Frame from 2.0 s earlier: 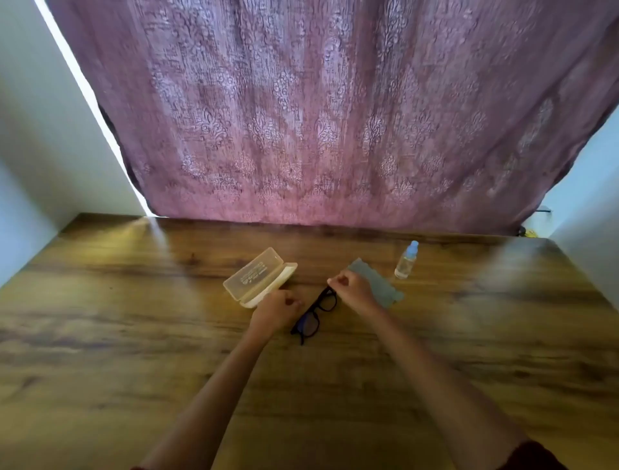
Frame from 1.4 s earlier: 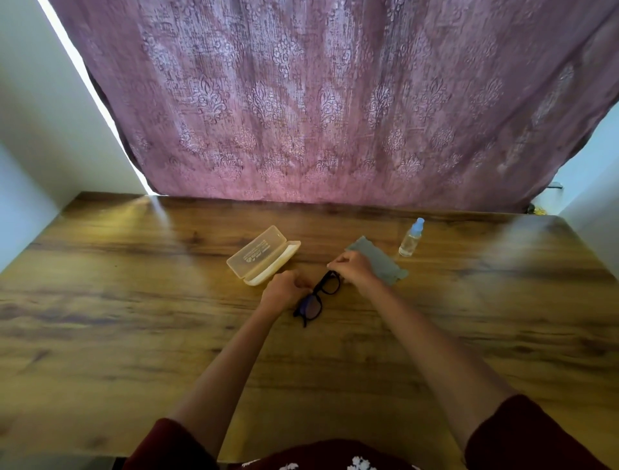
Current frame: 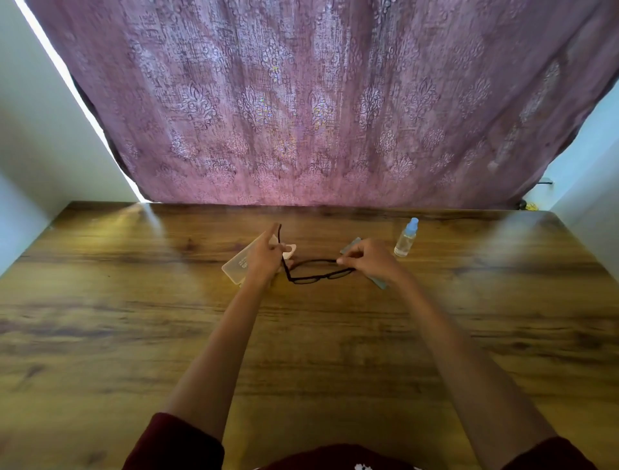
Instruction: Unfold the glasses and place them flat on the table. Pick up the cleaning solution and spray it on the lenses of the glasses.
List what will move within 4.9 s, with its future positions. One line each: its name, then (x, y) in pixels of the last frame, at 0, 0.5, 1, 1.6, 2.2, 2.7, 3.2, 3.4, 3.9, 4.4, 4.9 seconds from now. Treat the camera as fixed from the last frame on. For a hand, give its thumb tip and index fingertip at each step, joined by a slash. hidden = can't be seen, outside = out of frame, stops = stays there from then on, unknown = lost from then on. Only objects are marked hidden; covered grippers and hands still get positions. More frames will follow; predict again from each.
black-framed glasses: (322, 276) (322, 249) (334, 238) (347, 205) (346, 206) (336, 201) (340, 211) stops
small clear spray bottle with blue top: (406, 238) (406, 238) (406, 238) (406, 238) (408, 230) (385, 223) (353, 227) (348, 226) (345, 222) (363, 215) (374, 208)
left hand: (283, 247)/(276, 222) (281, 245)/(293, 238) (289, 244)/(300, 232) (304, 218)/(309, 213) (302, 220)/(310, 215) (292, 221)/(300, 215) (297, 227)/(306, 220) (298, 228)/(307, 220) (297, 228)/(306, 217) (291, 228)/(301, 218) (289, 227)/(300, 217)
right hand: (337, 260)/(340, 261) (345, 234)/(345, 239) (360, 222)/(359, 229) (408, 227)/(421, 216) (406, 227)/(418, 214) (386, 220)/(382, 205) (334, 236)/(342, 205) (334, 240)/(332, 202) (332, 237)/(329, 200) (346, 229)/(350, 194) (365, 224)/(363, 188)

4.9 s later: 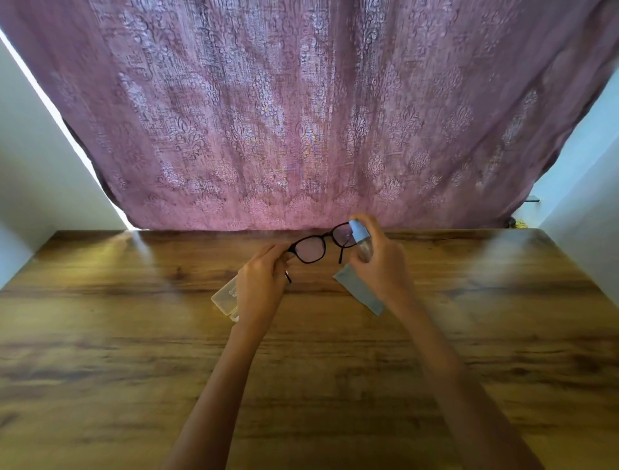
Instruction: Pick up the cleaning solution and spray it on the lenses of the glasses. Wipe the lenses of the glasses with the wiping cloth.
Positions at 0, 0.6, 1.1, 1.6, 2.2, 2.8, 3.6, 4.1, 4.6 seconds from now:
small clear spray bottle with blue top: (363, 242) (363, 247) (413, 253) (414, 272) (417, 276) stops
grey-green wiping cloth: (360, 289) (360, 289) (360, 289) (360, 289) (366, 286) (335, 268) (337, 268) (329, 275) (328, 277)
left hand: (279, 257)/(290, 247) (281, 259)/(294, 248) (284, 259)/(294, 250) (286, 259)/(296, 252) (289, 258)/(298, 252) (293, 259)/(299, 253) (289, 260)/(299, 251) (283, 262)/(294, 251) (284, 264)/(295, 252)
right hand: (356, 252)/(352, 217) (350, 256)/(352, 223) (404, 250)/(417, 235) (404, 274)/(410, 268) (376, 298)/(387, 301) (337, 260)/(341, 244) (335, 256)/(334, 244) (327, 258)/(324, 248) (326, 265)/(323, 255)

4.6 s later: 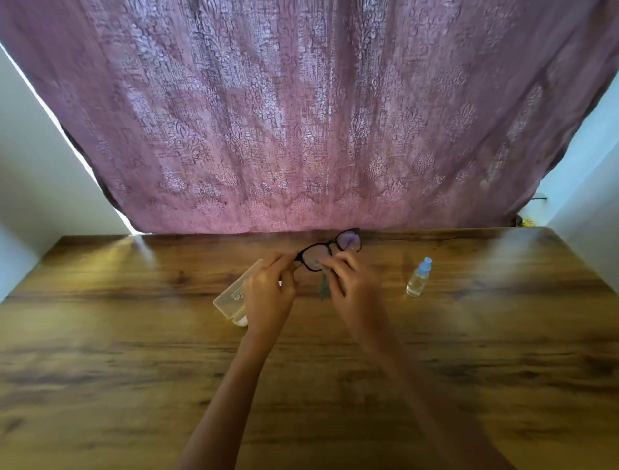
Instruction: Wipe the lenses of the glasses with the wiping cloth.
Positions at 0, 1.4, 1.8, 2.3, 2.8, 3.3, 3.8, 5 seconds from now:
black-framed glasses: (332, 245) (326, 247) (323, 251) (321, 250) (323, 258) (328, 262) (323, 274) (322, 275)
grey-green wiping cloth: (326, 282) (323, 289) (324, 297) (321, 296) (327, 299) (368, 267) (359, 275) (349, 284)
left hand: (285, 267)/(295, 255) (277, 270)/(289, 257) (275, 273)/(288, 259) (273, 272)/(284, 258) (276, 279)/(286, 266) (277, 281)/(285, 266) (303, 268)/(308, 268) (319, 267)/(320, 283)
right hand: (326, 268)/(324, 258) (325, 270)/(318, 257) (322, 267)/(318, 254) (320, 268)/(315, 256) (325, 269)/(321, 257) (366, 259)/(370, 248) (358, 267)/(360, 257) (347, 269)/(343, 254)

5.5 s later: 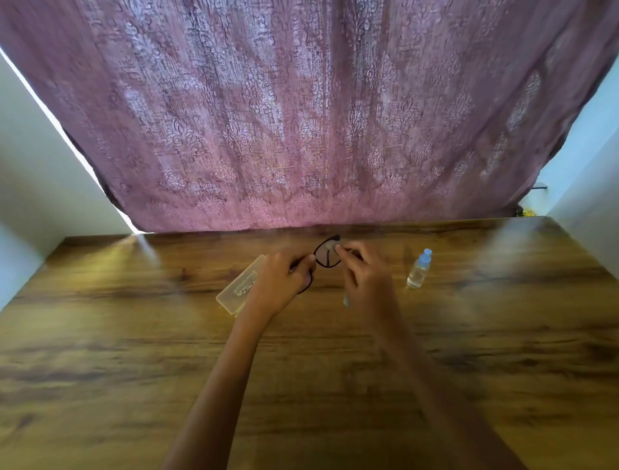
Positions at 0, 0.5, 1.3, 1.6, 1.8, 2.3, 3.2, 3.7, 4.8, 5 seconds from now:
grey-green wiping cloth: (344, 275) (339, 294) (329, 277) (331, 289) (329, 278) (327, 288) (319, 284) (317, 285) (333, 290) (329, 291)
right hand: (345, 264)/(339, 245) (345, 261)/(345, 252) (329, 264)/(327, 258) (337, 266)/(335, 260) (330, 258)/(329, 253) (328, 257)/(326, 251) (322, 264)/(321, 258) (325, 256)/(325, 251) (320, 260)/(319, 254) (335, 254)/(335, 249)

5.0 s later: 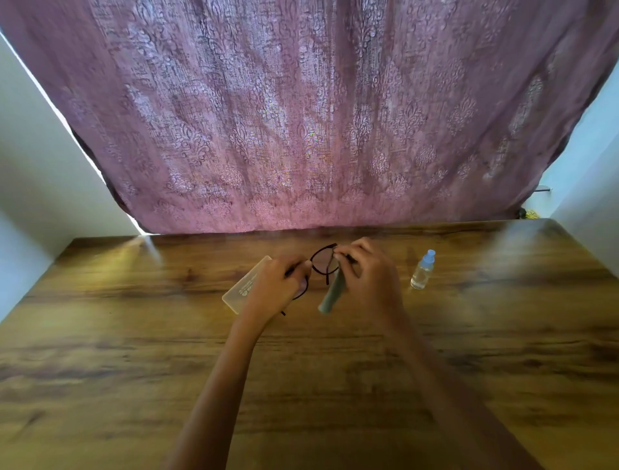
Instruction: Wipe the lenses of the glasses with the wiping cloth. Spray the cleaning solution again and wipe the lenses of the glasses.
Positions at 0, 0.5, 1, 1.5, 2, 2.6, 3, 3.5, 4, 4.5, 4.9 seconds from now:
black-framed glasses: (311, 266) (312, 265) (315, 264) (318, 265) (318, 262) (317, 271) (318, 268) (312, 272) (320, 285) (323, 284) (322, 274)
small clear spray bottle with blue top: (423, 270) (423, 270) (423, 270) (423, 270) (423, 270) (423, 270) (423, 270) (423, 270) (421, 269) (424, 258) (407, 281)
grey-green wiping cloth: (334, 290) (340, 292) (349, 278) (335, 289) (363, 291) (363, 298) stops
left hand: (308, 261)/(307, 279) (308, 259)/(309, 276) (309, 258)/(311, 275) (312, 259)/(312, 277) (311, 260)/(315, 273) (313, 270)/(323, 272) (327, 255)/(325, 248) (304, 252)/(306, 251) (296, 261)/(297, 259) (296, 262)/(296, 262) (289, 262)/(289, 259)
right hand: (340, 254)/(339, 249) (340, 257)/(341, 252) (329, 265)/(329, 257) (330, 255)/(330, 250) (371, 282)/(369, 279) (367, 253)/(360, 244) (352, 250)/(345, 238) (376, 242)/(385, 226) (410, 273)/(430, 254) (414, 263)/(433, 242) (400, 283)/(410, 262)

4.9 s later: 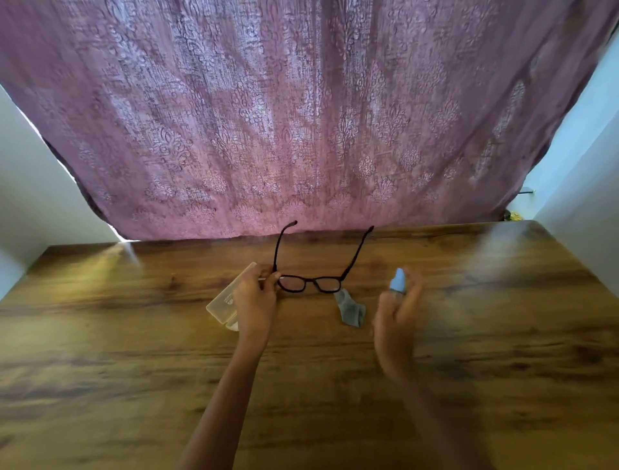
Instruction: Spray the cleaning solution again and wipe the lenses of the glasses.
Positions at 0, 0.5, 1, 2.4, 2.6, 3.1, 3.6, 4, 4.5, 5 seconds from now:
black-framed glasses: (309, 282) (317, 267) (321, 267) (309, 270) (310, 270) (313, 271) (314, 272) (321, 278) (315, 268) (317, 265)
small clear spray bottle with blue top: (395, 292) (317, 288) (315, 285) (349, 285) (376, 286) (398, 289) stops
left hand: (275, 271)/(275, 267) (272, 273)/(280, 264) (273, 273)/(281, 262) (263, 275)/(269, 271) (263, 275)/(268, 271) (266, 276)/(270, 274) (268, 276)/(270, 276) (278, 279)/(282, 279) (276, 280)/(278, 277) (276, 277)/(278, 274)
right hand: (388, 291)/(398, 269) (301, 297)/(307, 257) (306, 297)/(309, 249) (331, 289)/(337, 257) (365, 285)/(373, 262) (387, 288)/(397, 280) (391, 285)/(407, 275) (355, 263)/(359, 280) (348, 266)/(353, 259) (342, 312)/(349, 310)

